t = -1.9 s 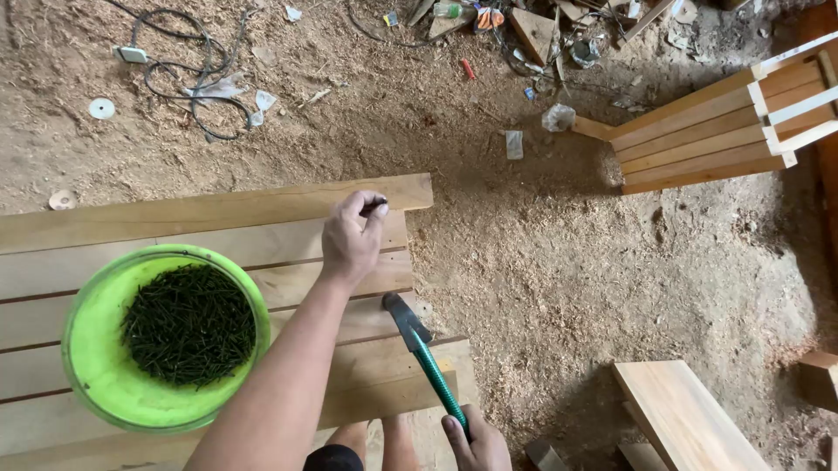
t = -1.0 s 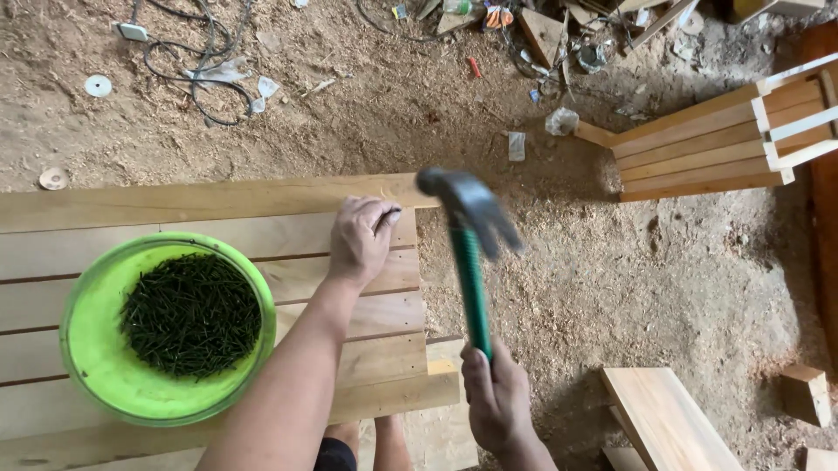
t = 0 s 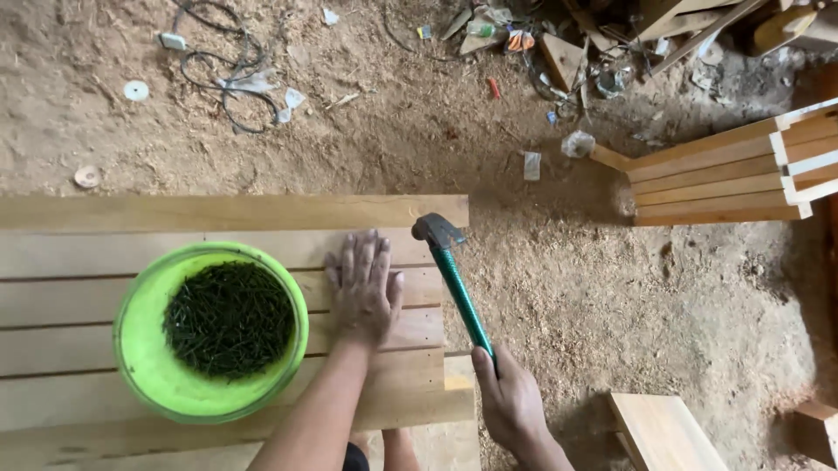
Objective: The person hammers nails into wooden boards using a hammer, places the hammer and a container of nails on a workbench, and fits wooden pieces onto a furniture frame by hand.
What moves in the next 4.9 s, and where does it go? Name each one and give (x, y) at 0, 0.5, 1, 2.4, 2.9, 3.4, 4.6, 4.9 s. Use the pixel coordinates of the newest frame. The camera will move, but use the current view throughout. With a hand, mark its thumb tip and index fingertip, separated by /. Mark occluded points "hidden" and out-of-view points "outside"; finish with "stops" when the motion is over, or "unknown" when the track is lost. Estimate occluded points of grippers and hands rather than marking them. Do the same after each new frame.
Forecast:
claw hammer with green handle: (449, 272) (462, 268) (460, 274) hidden hidden (499, 408) (439, 313) (440, 308)
lime green bowl of nails: (211, 331) (211, 331) (211, 331) (211, 331) (211, 331) (211, 331) (243, 309) (243, 307)
left hand: (399, 273)/(381, 236) (398, 276)/(384, 238) (394, 279)/(383, 244) (388, 274)/(372, 252) (422, 280)/(409, 248) (335, 342)/(304, 315) (245, 281)/(201, 259) (249, 308)/(218, 279)

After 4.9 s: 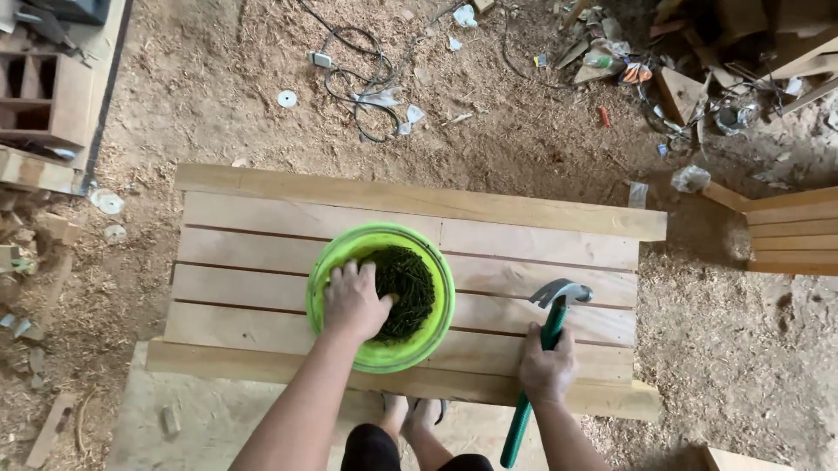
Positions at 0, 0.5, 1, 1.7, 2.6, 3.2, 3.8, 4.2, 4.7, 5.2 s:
claw hammer with green handle: (551, 327) (550, 332) (482, 359) (468, 345) (470, 347) (469, 344) (469, 346) (477, 350) (437, 462) (309, 451)
lime green bowl of nails: (381, 297) (391, 315) (355, 313) (326, 308) stops
small handful of dark nails: hidden (374, 305) (358, 300) (334, 293) (354, 293) (331, 303) (311, 308) (206, 332) (187, 343) (173, 350)
left hand: (393, 298)/(371, 270) (371, 307)/(365, 304) (340, 280)/(339, 285) (332, 286)/(340, 283) (355, 287)/(363, 284) (328, 290)/(346, 280) (303, 296)/(309, 294) (225, 334)/(221, 326) (199, 344)/(203, 342) (181, 350)/(187, 348)
right hand: (533, 323)/(542, 338) (532, 326)/(539, 339) (469, 351)/(484, 363) (454, 343)/(471, 352) (453, 343)/(467, 352) (453, 342)/(468, 350) (452, 343)/(469, 350) (459, 346)/(476, 356) (407, 457)/(423, 454) outside

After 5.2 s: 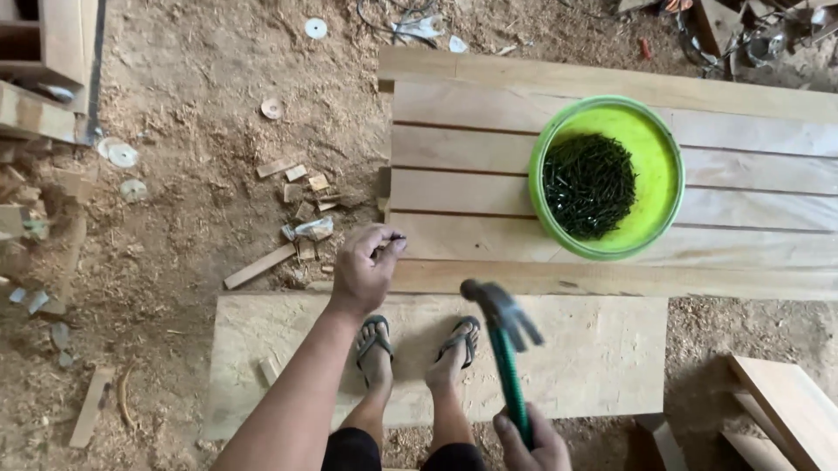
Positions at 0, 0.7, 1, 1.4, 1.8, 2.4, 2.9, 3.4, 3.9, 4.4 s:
claw hammer with green handle: (504, 351) (481, 329) (482, 328) (471, 323) (520, 337) (457, 305) (459, 287) (484, 302) (507, 360) (449, 289)
small handful of dark nails: (388, 243) (399, 246) (400, 251) (401, 246) hidden hidden hidden hidden hidden (344, 287)
left hand: (401, 242)/(400, 242) (403, 247)/(403, 244) (407, 250)/(405, 245) (408, 248)/(406, 243) (389, 246)/(389, 244) (389, 262)/(386, 242) (391, 262)/(391, 246) (390, 260)/(392, 244) (388, 258)/(391, 238) (342, 273)/(349, 263)
right hand: (497, 423)/(503, 423) (475, 398)/(477, 400) (477, 385)/(472, 380) (468, 376)/(465, 374) (490, 395)/(479, 389) (476, 368)/(468, 379) (472, 350)/(467, 364) (480, 364)/(473, 375) (474, 350)/(464, 351) (464, 331)/(465, 343)

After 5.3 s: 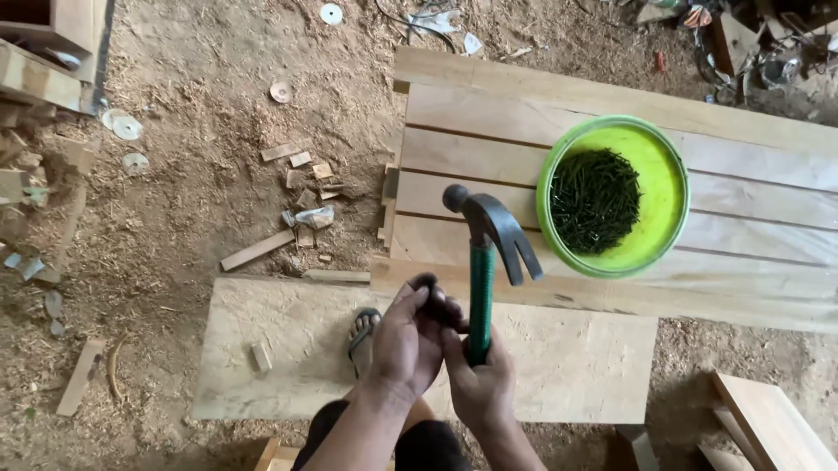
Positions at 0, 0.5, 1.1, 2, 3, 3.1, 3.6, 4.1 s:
claw hammer with green handle: (482, 275) (486, 263) (490, 260) (475, 286) (449, 271) (461, 270) (473, 249) (483, 258)
small handful of dark nails: (440, 305) (442, 294) (438, 313) (393, 220) (395, 227) (400, 225) hidden hidden
left hand: (420, 288)/(431, 278) (421, 281)/(431, 267) (436, 304)/(442, 300) (396, 217)/(394, 213) (396, 225)/(396, 217) (398, 226)/(397, 220) (384, 245)/(384, 238) (383, 246)/(385, 231)
right hand: (447, 334)/(455, 331) (455, 322)/(459, 321) (452, 321)/(453, 322) (465, 351)/(466, 354) (471, 334)/(472, 345) (477, 341)/(475, 348) (475, 324)/(474, 332) (480, 339)/(473, 346)

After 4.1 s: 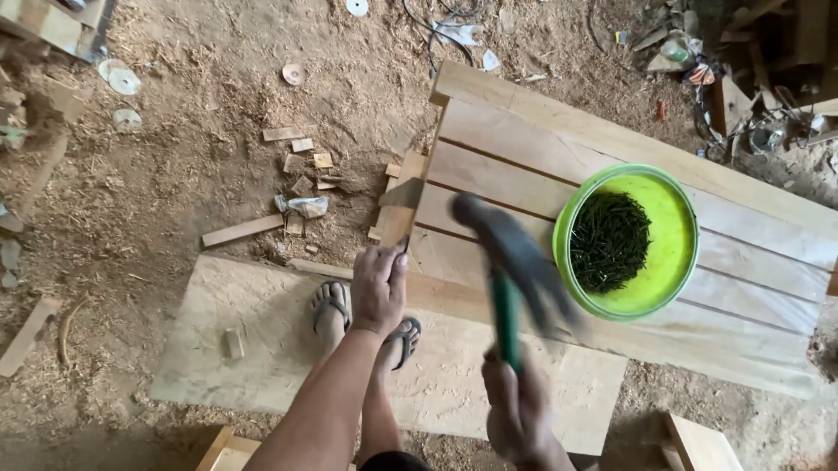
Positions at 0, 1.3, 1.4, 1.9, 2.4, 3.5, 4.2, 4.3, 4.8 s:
claw hammer with green handle: (505, 285) (472, 293) (470, 308) (476, 330) (474, 332) (491, 299) (603, 352) (599, 385) (532, 334)
small handful of dark nails: hidden (370, 246) (374, 249) (424, 237) (428, 216) (443, 231) hidden hidden hidden
left hand: (403, 260)/(405, 245) (364, 251)/(369, 236) (372, 250)/(376, 232) (424, 229)/(423, 216) (439, 216)/(437, 214) (444, 226)/(442, 222) (420, 223)/(423, 219) (414, 228)/(416, 219) (407, 236)/(406, 240)
right hand: (498, 366)/(486, 371) (481, 345)/(486, 356) (483, 356)/(488, 364) (482, 375)/(485, 389) (479, 380)/(481, 391) (494, 354)/(485, 360) (526, 374)/(506, 371) (518, 374)/(502, 355) (510, 361)/(491, 361)

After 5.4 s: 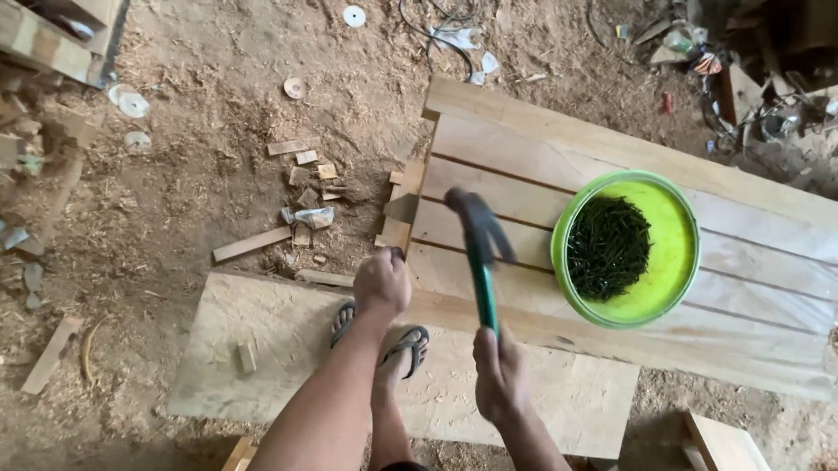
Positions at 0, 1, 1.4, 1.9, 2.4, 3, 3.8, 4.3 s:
claw hammer with green handle: (481, 268) (490, 298) (465, 290) (462, 308) (461, 308) (461, 308) (495, 276) (478, 262)
small handful of dark nails: hidden hidden (364, 271) (407, 234) (419, 222) (430, 208) stops
left hand: (396, 251)/(398, 261) (392, 255)/(396, 263) (359, 259)/(362, 253) (406, 232)/(409, 220) (428, 219)/(422, 217) (432, 210)/(432, 210) stops
right hand: (488, 338)/(479, 356) (483, 347)/(474, 356) (475, 340)/(476, 361) (467, 356)/(469, 376) (465, 356)/(467, 375) (464, 357)/(467, 376) (501, 350)/(480, 364) (488, 332)/(478, 358)

